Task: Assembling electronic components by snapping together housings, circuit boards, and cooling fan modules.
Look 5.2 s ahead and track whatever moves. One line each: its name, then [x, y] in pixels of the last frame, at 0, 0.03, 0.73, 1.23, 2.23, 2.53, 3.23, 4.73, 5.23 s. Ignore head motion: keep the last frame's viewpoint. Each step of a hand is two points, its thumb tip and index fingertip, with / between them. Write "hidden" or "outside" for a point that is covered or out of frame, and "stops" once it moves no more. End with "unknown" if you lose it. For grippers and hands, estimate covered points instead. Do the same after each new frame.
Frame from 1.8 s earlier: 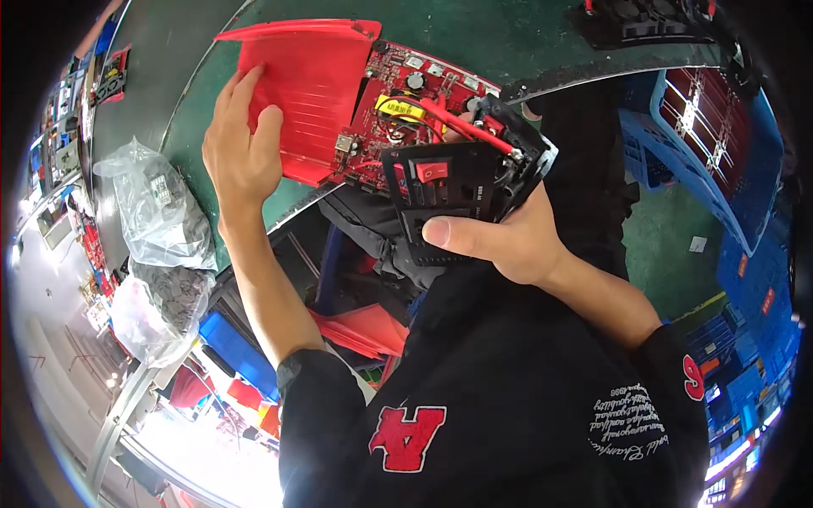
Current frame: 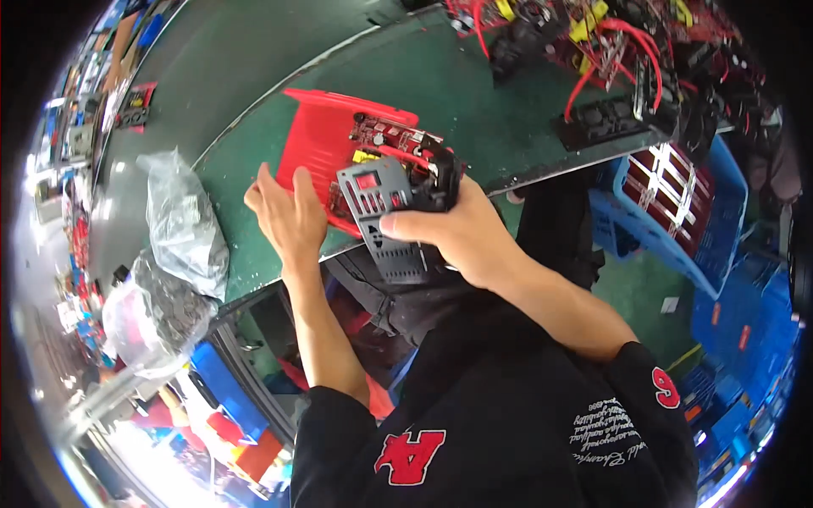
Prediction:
red metal housing: [333, 150] [332, 150] [275, 122] [146, 73] stops
red circuit board with black end panels: [387, 171] [380, 168] [305, 118] [170, 22] stops
red circuit board with black end panels: hidden hidden outside outside [342, 33] [385, 203] [410, 218] [458, 226] [691, 310]
left hand: [298, 168]/[256, 163] [301, 166]/[260, 164] [285, 144]/[318, 139] [266, 3]/[278, 0] [328, 129]/[297, 90] [315, 217]/[294, 209] [402, 153]/[391, 153] [425, 197]/[406, 173] [625, 162]/[628, 153]
right hand: [387, 233]/[386, 183] [383, 219]/[379, 176] [377, 184]/[390, 113] outside outside [452, 149]/[474, 133] [417, 222]/[425, 170] [493, 304]/[475, 237] [695, 321]/[693, 303]

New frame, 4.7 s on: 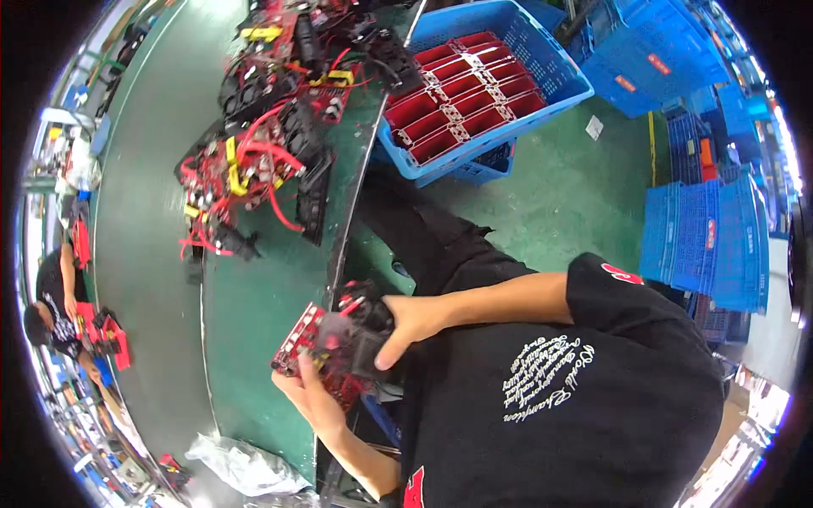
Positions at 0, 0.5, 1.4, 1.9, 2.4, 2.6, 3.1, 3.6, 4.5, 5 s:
red circuit board with black end panels: [328, 352] [571, 150] [552, 196] [413, 255] [414, 258] [411, 273] [336, 307] [315, 339] [303, 341] [301, 338]
red metal housing: hidden hidden [367, 298] [274, 357] [273, 343] [258, 351] [279, 362] [284, 371] stops
left hand: [303, 354]/[290, 347] [419, 129]/[414, 122] [320, 336]/[316, 321] [267, 385]/[269, 376] [255, 369]/[233, 383] [275, 362]/[259, 381] [319, 376]/[301, 387] [290, 402]/[306, 403] stops
right hand: [386, 369]/[348, 342] [592, 144]/[580, 132] [540, 171]/[530, 175] [467, 240]/[453, 234] [460, 242]/[446, 230] [449, 232]/[424, 228] [404, 290]/[373, 257] [380, 336]/[347, 296] [366, 343]/[337, 312] [368, 345]/[335, 309]

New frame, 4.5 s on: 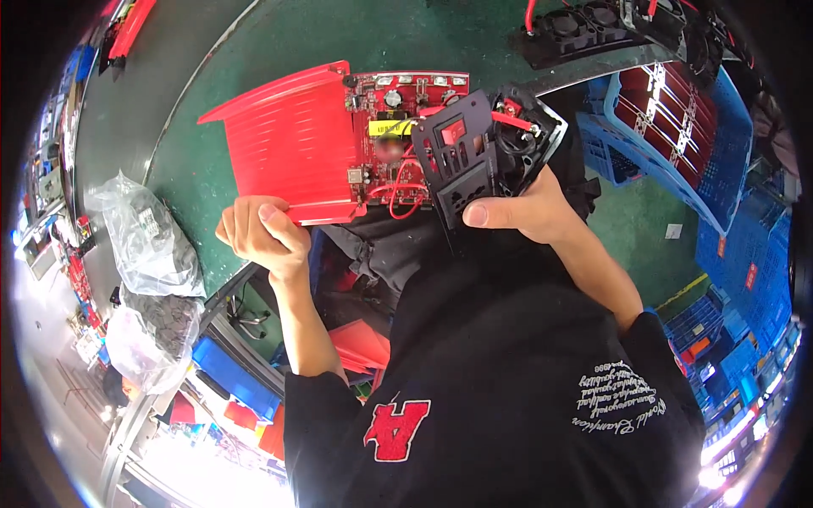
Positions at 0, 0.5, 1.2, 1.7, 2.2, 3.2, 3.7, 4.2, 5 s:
red circuit board with black end panels: [409, 140] [402, 150] [364, 127] [376, 92] [355, 101] [372, 111] [351, 106] outside outside
red metal housing: [290, 146] [292, 149] [267, 149] [259, 155] [262, 157] [247, 159] [259, 168] [280, 141] outside
left hand: [272, 199]/[285, 210] [269, 203]/[284, 214] [278, 200]/[263, 184] [364, 182]/[347, 171] [330, 165]/[327, 157] [276, 177]/[259, 181] [247, 232]/[261, 221] [344, 189]/[345, 161] outside
right hand: [471, 217]/[453, 141] [470, 220]/[452, 135] [354, 187]/[371, 126] [368, 116]/[363, 104] [359, 117]/[367, 116] [345, 120]/[348, 108] [317, 118]/[336, 113] [398, 53]/[412, 9] [539, 147]/[549, 123]

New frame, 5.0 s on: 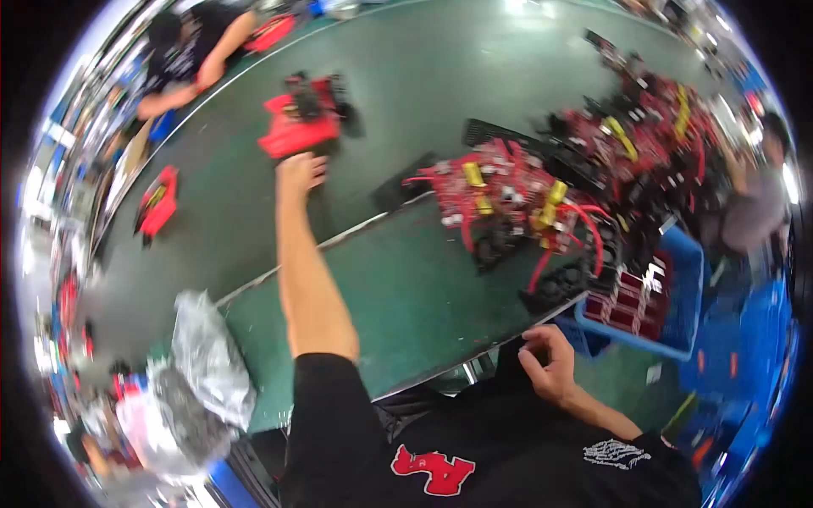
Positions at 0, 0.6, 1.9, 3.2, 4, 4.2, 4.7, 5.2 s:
red circuit board with black end panels: [309, 99] [226, 112] stops
red metal housing: [300, 127] [211, 137] stops
red metal housing: hidden hidden [615, 338] [475, 384] [409, 324] [362, 315] stops
red circuit board with black end panels: hidden hidden hidden [546, 203] [546, 203] [535, 191] [538, 179] [575, 143]
left hand: [319, 150]/[325, 149] [327, 346]/[316, 341] [580, 389]/[569, 343] [423, 335]/[419, 314] [415, 385]/[413, 371] [383, 361]/[383, 349] [385, 350]/[380, 339] [396, 347]/[384, 333]
right hand: [531, 347]/[537, 331] [628, 265]/[627, 265] [652, 380]/[646, 378] [521, 357]/[500, 349] [543, 274]/[557, 268] [597, 213]/[598, 229] [596, 181]/[589, 186] [633, 107]/[622, 109]

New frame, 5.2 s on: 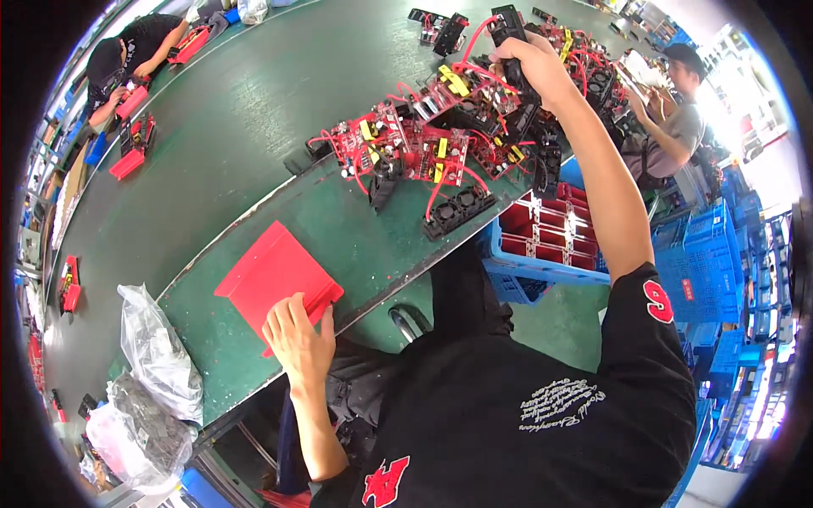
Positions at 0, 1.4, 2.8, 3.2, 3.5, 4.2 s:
red metal housing: [278, 284] [276, 284] [276, 284] [276, 284] [278, 291] [293, 353]
red circuit board with black end panels: [455, 89] [375, 259] [400, 289] [416, 312] [416, 321] [392, 312]
left hand: [320, 310]/[305, 295] [329, 373]/[324, 334] [429, 320]/[370, 284] [413, 305]/[381, 302] [292, 324]/[288, 335] [230, 355]/[237, 354]
right hand: [503, 45]/[495, 50] [486, 233]/[440, 175] [438, 328]/[430, 290] [469, 307]/[431, 292] [477, 311]/[435, 297] [465, 327]/[448, 295]

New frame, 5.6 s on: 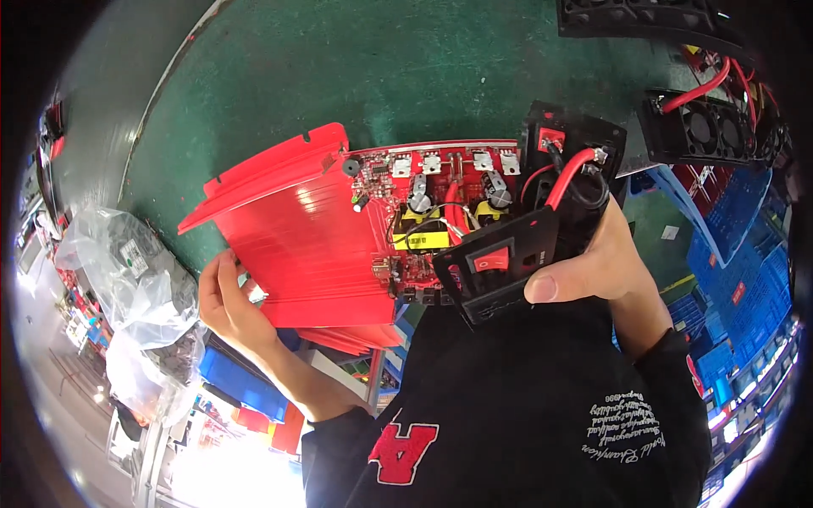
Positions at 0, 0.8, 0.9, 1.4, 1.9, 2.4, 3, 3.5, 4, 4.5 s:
red metal housing: [311, 241] [304, 228] [309, 230] [265, 241] [241, 228] [141, 55] hidden hidden hidden hidden
red circuit board with black end panels: [438, 216] [269, 320] [236, 366] [201, 440] [216, 325] [119, 36] hidden hidden hidden hidden
red circuit board with black end panels: hidden hidden hidden hidden hidden hidden hidden [467, 311] [481, 223] [529, 245]
left hand: [223, 257]/[230, 249] [215, 259]/[237, 243] [203, 269]/[238, 240] [198, 273]/[226, 233] [276, 227]/[304, 198] [146, 49]/[177, 34] unknown
right hand: [533, 290]/[514, 179] [441, 267]/[435, 190] [416, 258]/[415, 196] [306, 230]/[309, 184] [296, 122]/outside unknown

